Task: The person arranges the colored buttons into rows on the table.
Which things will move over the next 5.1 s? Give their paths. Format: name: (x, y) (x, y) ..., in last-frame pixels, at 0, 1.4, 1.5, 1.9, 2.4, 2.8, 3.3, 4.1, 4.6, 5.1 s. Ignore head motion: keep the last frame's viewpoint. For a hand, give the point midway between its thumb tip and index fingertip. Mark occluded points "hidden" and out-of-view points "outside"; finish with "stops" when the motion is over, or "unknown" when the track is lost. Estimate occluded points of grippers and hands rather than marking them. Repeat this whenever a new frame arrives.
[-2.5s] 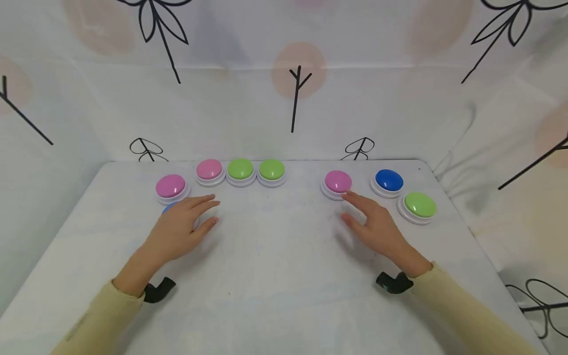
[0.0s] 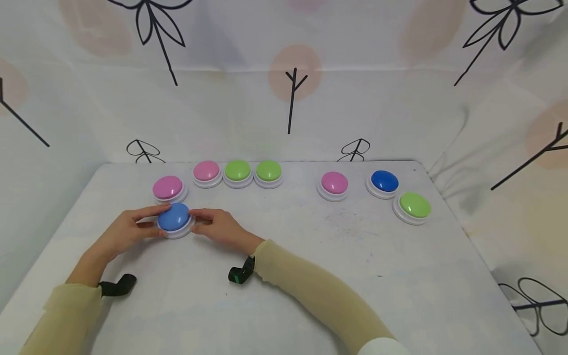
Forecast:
light blue button with white base: (175, 219) (200, 211) (204, 210) (219, 208) (232, 206) stops
left hand: (175, 219) (201, 211) (206, 210) (222, 209) (234, 207) (237, 208) (235, 207) (198, 194) (170, 189) (164, 187)
right hand: (196, 221) (213, 209) (217, 208) (234, 206) (246, 204) (248, 206) (248, 205) (237, 188) (216, 189) (192, 195)

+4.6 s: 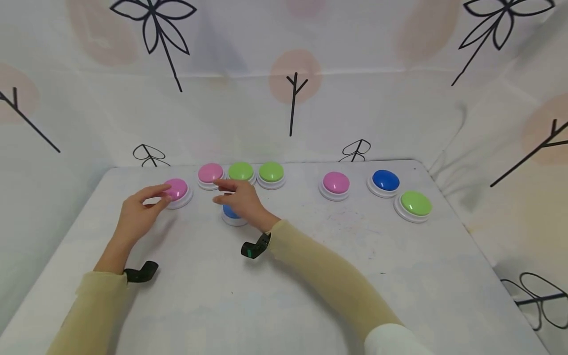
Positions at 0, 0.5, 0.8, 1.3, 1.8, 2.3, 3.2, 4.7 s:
magenta-pink button with white base: (176, 192) (176, 192) (175, 193) (174, 192) (174, 193) (174, 194) (174, 192) (203, 194)
left hand: (176, 192) (170, 190) (171, 190) (176, 191) (176, 193) (177, 194) (179, 192) (203, 198)
right hand: (220, 191) (198, 197) (189, 195) (184, 197) (184, 200) (187, 200) (188, 196) (216, 195)

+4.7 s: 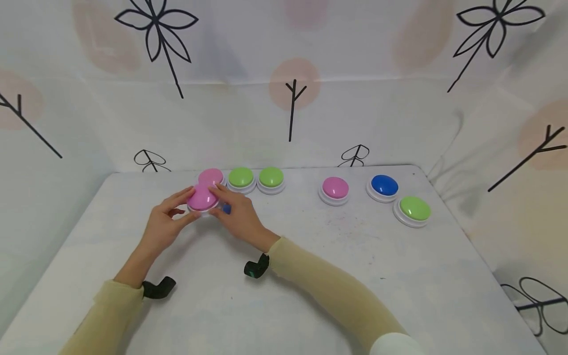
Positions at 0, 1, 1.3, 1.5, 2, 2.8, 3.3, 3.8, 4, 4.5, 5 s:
magenta-pink button with white base: (203, 198) (231, 206) (239, 207) (245, 208) (258, 211) (273, 212) stops
left hand: (203, 202) (231, 208) (239, 209) (244, 210) (258, 213) (272, 212) (275, 215) stops
right hand: (216, 199) (246, 206) (253, 207) (259, 208) (274, 211) (288, 212) stops

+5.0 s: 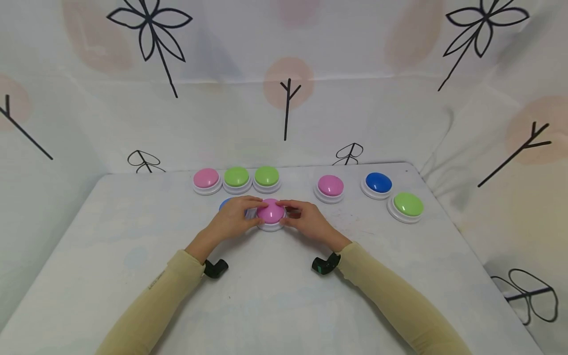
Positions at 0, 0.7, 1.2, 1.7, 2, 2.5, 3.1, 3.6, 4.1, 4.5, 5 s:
left hand: (272, 214) (265, 209) (249, 202) (225, 198) (212, 194) (202, 187) (204, 183) stops
right hand: (287, 213) (283, 208) (276, 203) (255, 199) (241, 195) (227, 184) (216, 178) stops

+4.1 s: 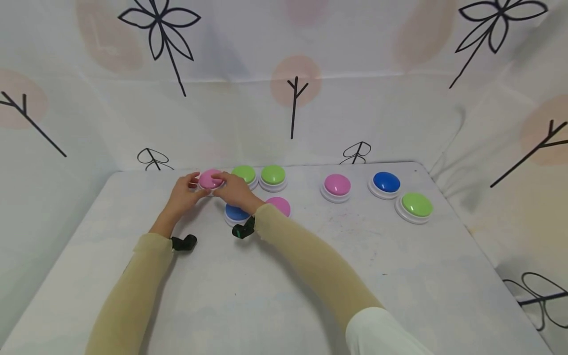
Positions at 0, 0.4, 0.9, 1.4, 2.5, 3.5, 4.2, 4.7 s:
light pink button with white base: (210, 180) (211, 181) (208, 180) (210, 176) (224, 178) (260, 195) (281, 208) (288, 210)
left hand: (210, 181) (212, 181) (211, 179) (212, 176) (225, 179) (260, 194) (282, 209) (287, 210)
right hand: (220, 184) (219, 184) (220, 180) (224, 176) (238, 177) (275, 194) (298, 208) (304, 210)

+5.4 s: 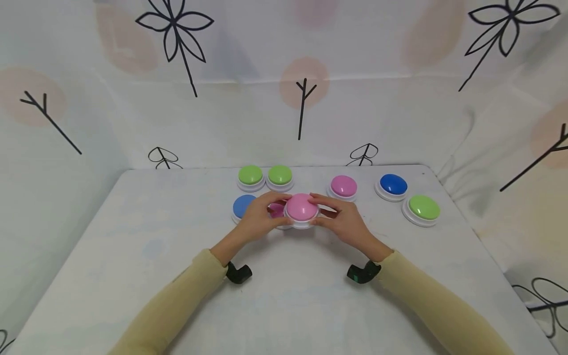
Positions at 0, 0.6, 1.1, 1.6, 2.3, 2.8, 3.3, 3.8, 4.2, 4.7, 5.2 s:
light pink button with white base: (302, 210) (311, 208) (316, 209) stops
left hand: (300, 210) (310, 207) (317, 207) (319, 211) (319, 213) (319, 213) (318, 206) (305, 193) (284, 183) (254, 177) (242, 175)
right hand: (317, 210) (326, 209) (332, 210) (333, 212) (331, 214) (332, 215) (334, 207) (331, 198) (321, 190) (301, 184) (282, 178)

